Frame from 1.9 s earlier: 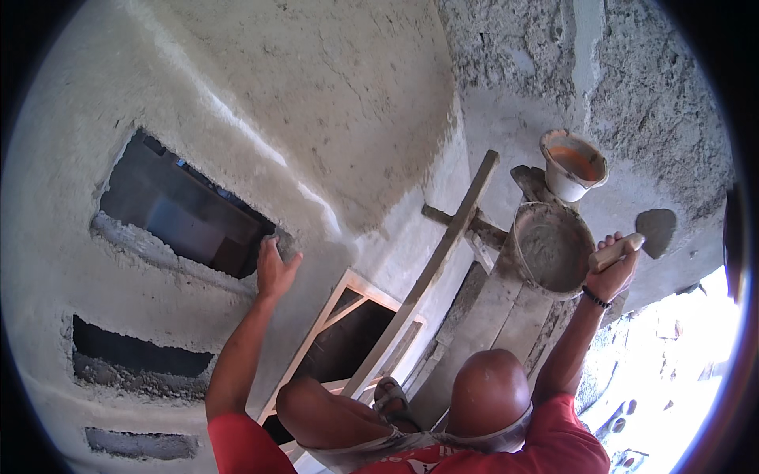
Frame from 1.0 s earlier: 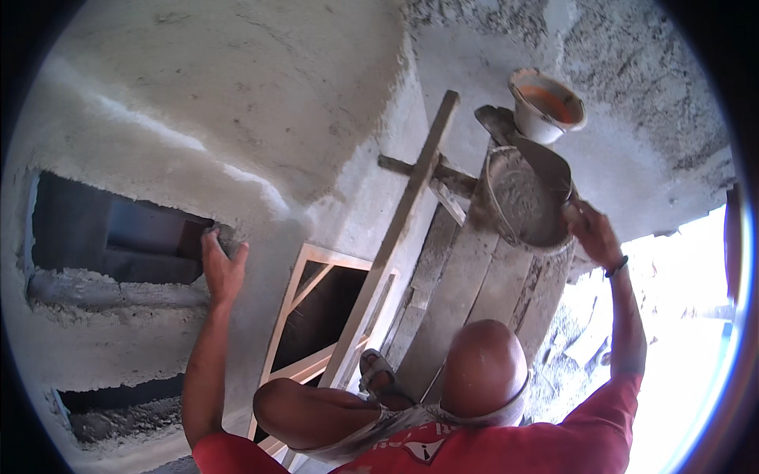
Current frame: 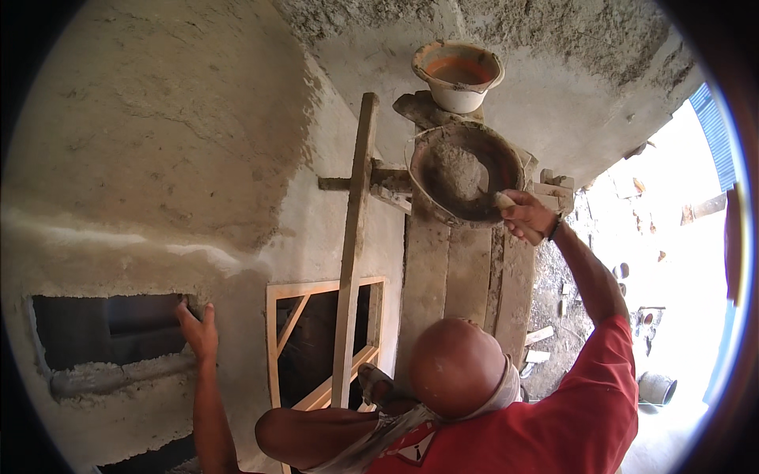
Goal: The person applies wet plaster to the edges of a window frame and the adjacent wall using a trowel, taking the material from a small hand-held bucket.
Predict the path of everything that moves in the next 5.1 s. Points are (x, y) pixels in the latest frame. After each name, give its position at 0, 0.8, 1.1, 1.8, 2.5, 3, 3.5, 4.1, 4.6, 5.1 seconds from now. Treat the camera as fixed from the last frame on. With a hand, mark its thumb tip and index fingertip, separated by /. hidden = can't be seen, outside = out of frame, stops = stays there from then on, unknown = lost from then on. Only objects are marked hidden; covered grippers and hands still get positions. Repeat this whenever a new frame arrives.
pointed trowel with wooden handle: (480, 187) (528, 148) (422, 139) (499, 170) (487, 185) (517, 148) (302, 230) (500, 156) (479, 185) (486, 189)
right hand: (503, 210)/(503, 209) (499, 164)/(506, 150) (385, 172)/(398, 161) (520, 191)/(515, 177) (508, 202)/(508, 205) (517, 179)/(508, 161) (345, 246)/(339, 227) (527, 171)/(519, 164) (492, 200)/(500, 200) (506, 208)/(506, 208)

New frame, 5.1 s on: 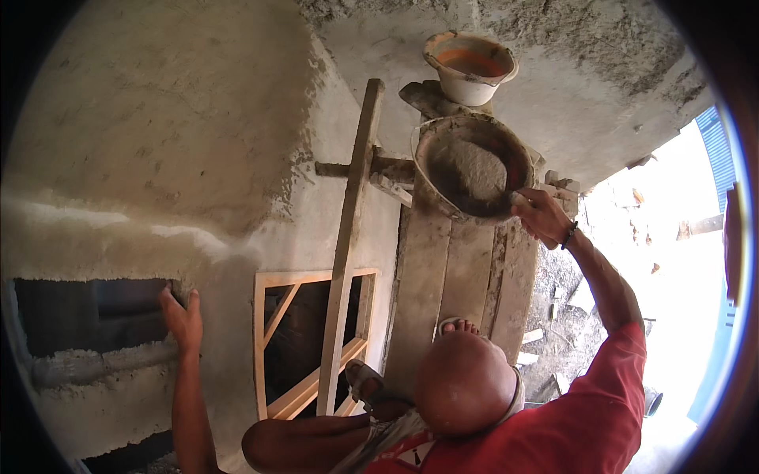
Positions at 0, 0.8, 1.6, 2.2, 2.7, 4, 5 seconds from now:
pointed trowel with wooden handle: (497, 186) (501, 179) (517, 177) (487, 176) (493, 166) (469, 136) (497, 175)
right hand: (517, 207)/(516, 207) (461, 213)/(484, 180) (532, 223)/(525, 200) (507, 183)/(509, 179) (525, 181)/(525, 166) (513, 126)/(495, 112) (525, 181)/(519, 164)

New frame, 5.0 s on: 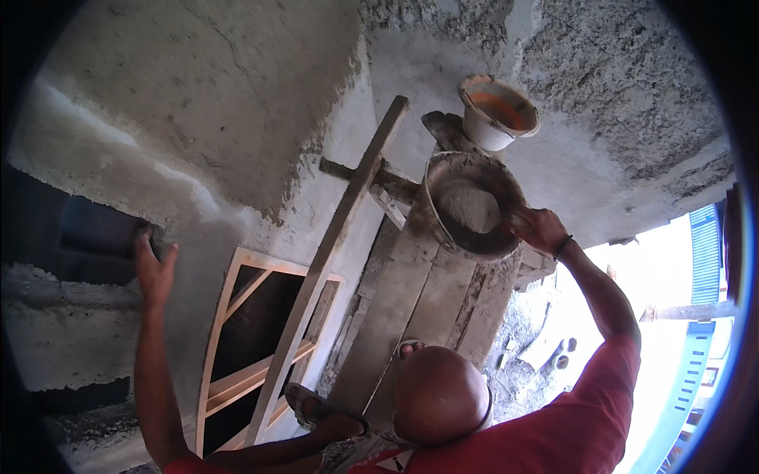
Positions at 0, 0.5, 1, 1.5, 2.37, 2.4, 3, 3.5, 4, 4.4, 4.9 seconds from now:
pointed trowel with wooden handle: (491, 217) (474, 194) (218, 99) (493, 178) (490, 216) (491, 215) (441, 168) outside (509, 209) (480, 203) (480, 203)
left hand: (170, 245)/(150, 228) (174, 241)/(149, 225) (178, 245)/(154, 230) (174, 245)/(150, 231) (172, 244)/(150, 227) (172, 245)/(150, 228) (179, 244)/(153, 230) (178, 245)/(152, 231) (194, 302)/(169, 264) (231, 424)/(212, 413) outside
right hand: (515, 229)/(514, 212) (513, 204)/(507, 178) (276, 64)/(267, 41) (529, 172)/(522, 165) (518, 231)/(515, 211) (518, 231)/(516, 210) (506, 166)/(485, 123) outside (535, 198)/(536, 191) (433, 200)/(418, 187) (360, 227)/(344, 234)

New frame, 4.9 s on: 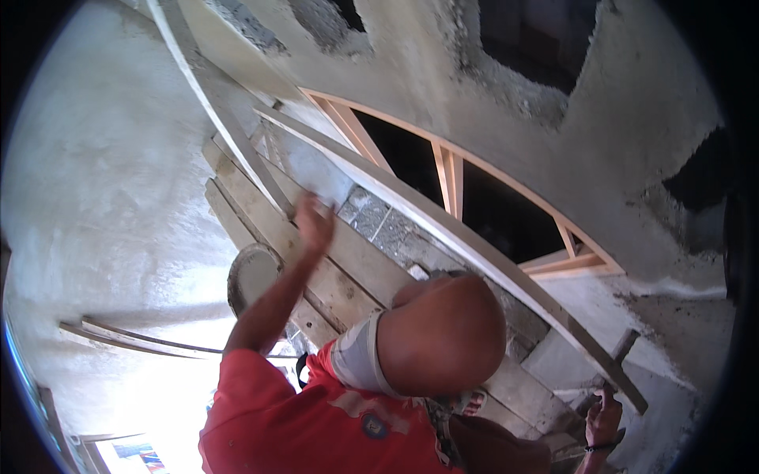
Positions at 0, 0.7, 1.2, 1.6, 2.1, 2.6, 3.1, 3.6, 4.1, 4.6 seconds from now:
long grey screed straightedge: (213, 107) (167, 57) (208, 87) (467, 215) (559, 298) (564, 294) (569, 282) (571, 275) (575, 270) (593, 275)
left hand: (324, 206)/(305, 195) (185, 57)/(162, 60) (147, 61)/(169, 1) (396, 113)/(410, 10) (427, 140)/(437, 142) (454, 187)/(467, 193) (470, 187)/(469, 187) (475, 187)/(473, 190) (469, 183)/(470, 184) (479, 181)/(482, 179)
right hand: (597, 404)/(599, 389) (580, 370)/(592, 345) (499, 355)/(500, 335) (515, 312)/(486, 297) (595, 341)/(592, 327) (602, 326)/(598, 329) (605, 312)/(596, 320) (605, 303)/(598, 309) (610, 303)/(607, 304) (628, 312)/(624, 310)

